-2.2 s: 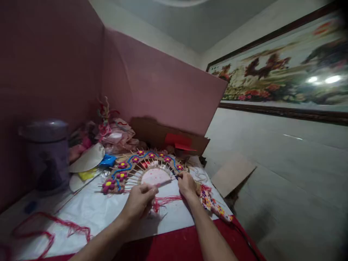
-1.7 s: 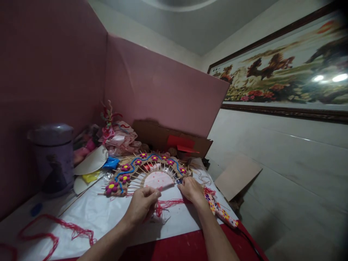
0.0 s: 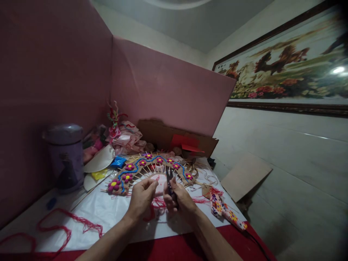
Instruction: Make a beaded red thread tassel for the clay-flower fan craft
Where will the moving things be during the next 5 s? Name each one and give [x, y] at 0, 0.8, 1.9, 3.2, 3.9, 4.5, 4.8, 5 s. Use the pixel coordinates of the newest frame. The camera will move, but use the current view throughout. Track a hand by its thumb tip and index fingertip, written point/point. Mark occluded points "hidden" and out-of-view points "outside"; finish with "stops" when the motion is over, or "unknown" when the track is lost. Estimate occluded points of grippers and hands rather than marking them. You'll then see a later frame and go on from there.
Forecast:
dark blue thread snips: [171, 187] [165, 195] [178, 184] [198, 180] [193, 190] stops
left hand: [161, 180]/[157, 189] [157, 179]/[159, 182] [157, 184]/[159, 189] [161, 183]/[161, 190] [168, 185]/[168, 190] [161, 178]/[161, 184] [163, 180]/[159, 194] [165, 183]/[158, 200]
right hand: [172, 175]/[165, 189] [164, 182]/[160, 198] [176, 172]/[173, 184] [201, 184]/[198, 184] [175, 178]/[161, 174] [162, 184]/[163, 191] [163, 187]/[165, 193] [163, 190]/[163, 197]

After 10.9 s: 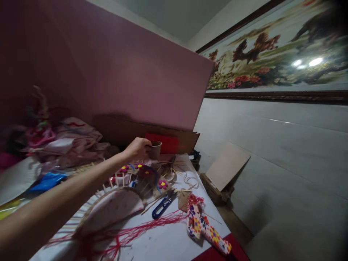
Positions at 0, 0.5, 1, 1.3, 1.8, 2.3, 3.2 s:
small brown bowl of beads: [154, 150] [22, 177] outside outside outside outside outside
left hand: [149, 149]/[151, 149] outside unknown

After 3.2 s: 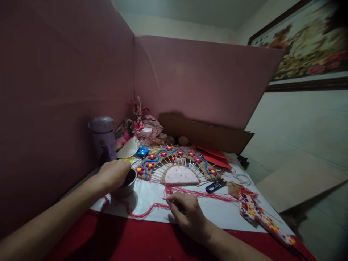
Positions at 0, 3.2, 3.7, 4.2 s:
red thread bundle: [162, 205] hidden hidden [169, 199]
left hand: [121, 174]/[126, 178] [167, 176]/[169, 177] stops

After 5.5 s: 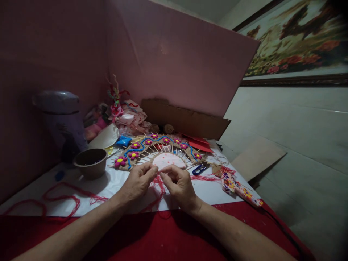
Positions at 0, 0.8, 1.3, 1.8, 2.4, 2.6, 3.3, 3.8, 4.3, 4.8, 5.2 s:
red thread bundle: [159, 190] [157, 191] [159, 191] [157, 191] [157, 190] [155, 204] [159, 190] stops
left hand: [162, 166]/[157, 177] [159, 166]/[153, 181] [162, 172]/[157, 179] [160, 168]/[156, 179] [162, 165]/[158, 172] [170, 194]/[160, 204] unknown

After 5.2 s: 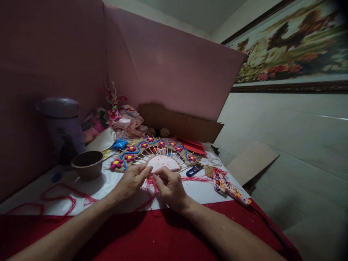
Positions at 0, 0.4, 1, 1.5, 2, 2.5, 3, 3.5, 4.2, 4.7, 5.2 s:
small dark bead: hidden hidden hidden [142, 172] [144, 170] [148, 171] [150, 173] [150, 172] [151, 174] stops
left hand: [154, 166]/[148, 180] [155, 169]/[154, 174] [154, 166]/[147, 181] [145, 165]/[143, 165] [146, 164]/[151, 167] [150, 170]/[148, 172] [153, 172]/[152, 170] [153, 172]/[152, 171] [155, 174]/[152, 172] stops
right hand: [155, 176]/[153, 179] [156, 176]/[154, 180] [153, 178]/[151, 181] [158, 174]/[160, 180] [157, 177]/[160, 183] [157, 180]/[159, 185] [157, 180]/[158, 186] [157, 180]/[159, 185] [156, 180]/[158, 186] [156, 180]/[157, 186] [155, 180]/[156, 184]

